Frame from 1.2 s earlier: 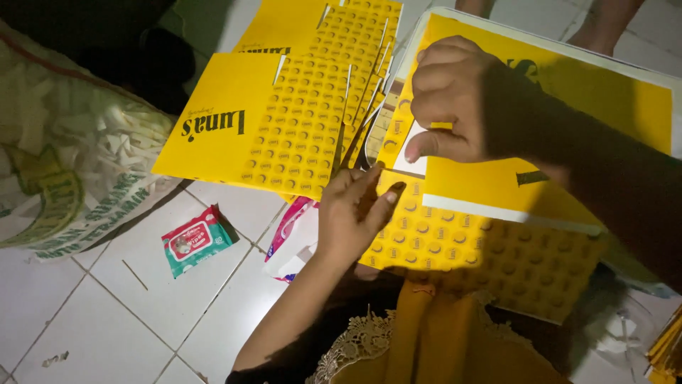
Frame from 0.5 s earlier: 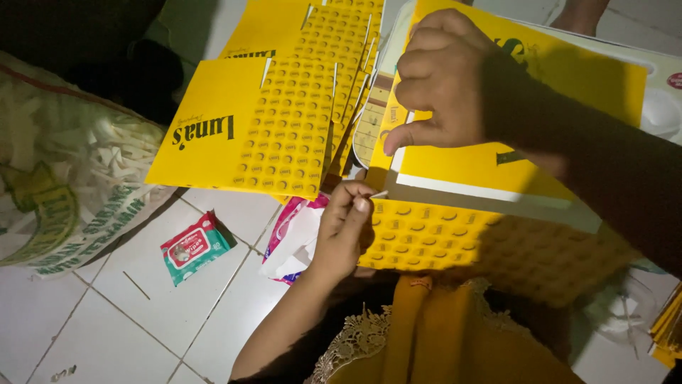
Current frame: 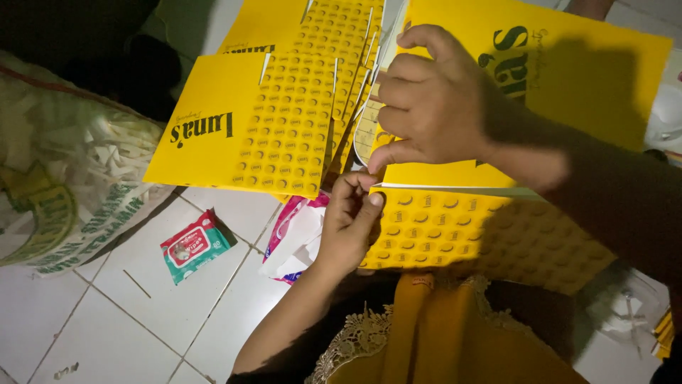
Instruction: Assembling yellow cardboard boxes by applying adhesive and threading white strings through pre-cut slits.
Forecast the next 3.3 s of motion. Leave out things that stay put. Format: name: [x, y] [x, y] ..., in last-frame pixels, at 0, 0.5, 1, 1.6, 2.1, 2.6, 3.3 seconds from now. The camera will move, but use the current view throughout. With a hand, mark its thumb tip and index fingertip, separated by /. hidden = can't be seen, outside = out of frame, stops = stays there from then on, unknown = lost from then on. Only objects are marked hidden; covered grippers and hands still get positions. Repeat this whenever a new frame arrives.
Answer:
yellow Luna's cardboard box: [509, 144] [506, 118] [509, 122] [501, 134] [498, 132] [515, 138] [530, 149]
left hand: [376, 195]/[374, 187] [388, 154]/[382, 163] [458, 204]/[461, 164] [474, 223]/[473, 177] [474, 223]/[475, 176] [481, 226]/[477, 176] [479, 237]/[485, 178]
right hand: [361, 168]/[403, 119] [358, 133]/[379, 98] [371, 128]/[385, 104] [372, 130]/[384, 116] [371, 126]/[382, 116] [477, 97]/[488, 95] [565, 169]/[586, 180]

